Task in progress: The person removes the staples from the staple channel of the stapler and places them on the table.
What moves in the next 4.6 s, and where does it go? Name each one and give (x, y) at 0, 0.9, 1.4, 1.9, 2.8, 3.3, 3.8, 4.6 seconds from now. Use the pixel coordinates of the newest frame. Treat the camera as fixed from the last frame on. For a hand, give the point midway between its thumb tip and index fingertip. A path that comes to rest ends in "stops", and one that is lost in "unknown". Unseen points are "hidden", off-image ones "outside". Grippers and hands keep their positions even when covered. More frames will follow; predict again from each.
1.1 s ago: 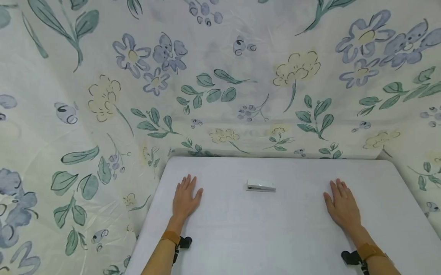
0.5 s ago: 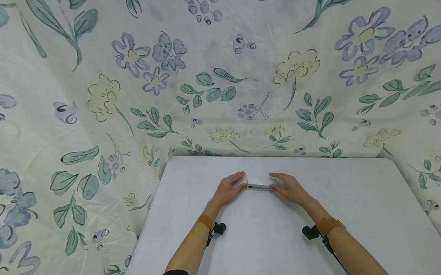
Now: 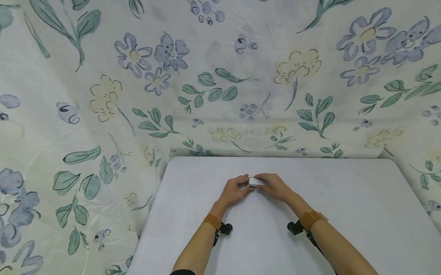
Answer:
white stapler: (260, 183) (263, 184) (267, 184) stops
right hand: (244, 181) (251, 176) (274, 176) (283, 182) (252, 181) (248, 183) stops

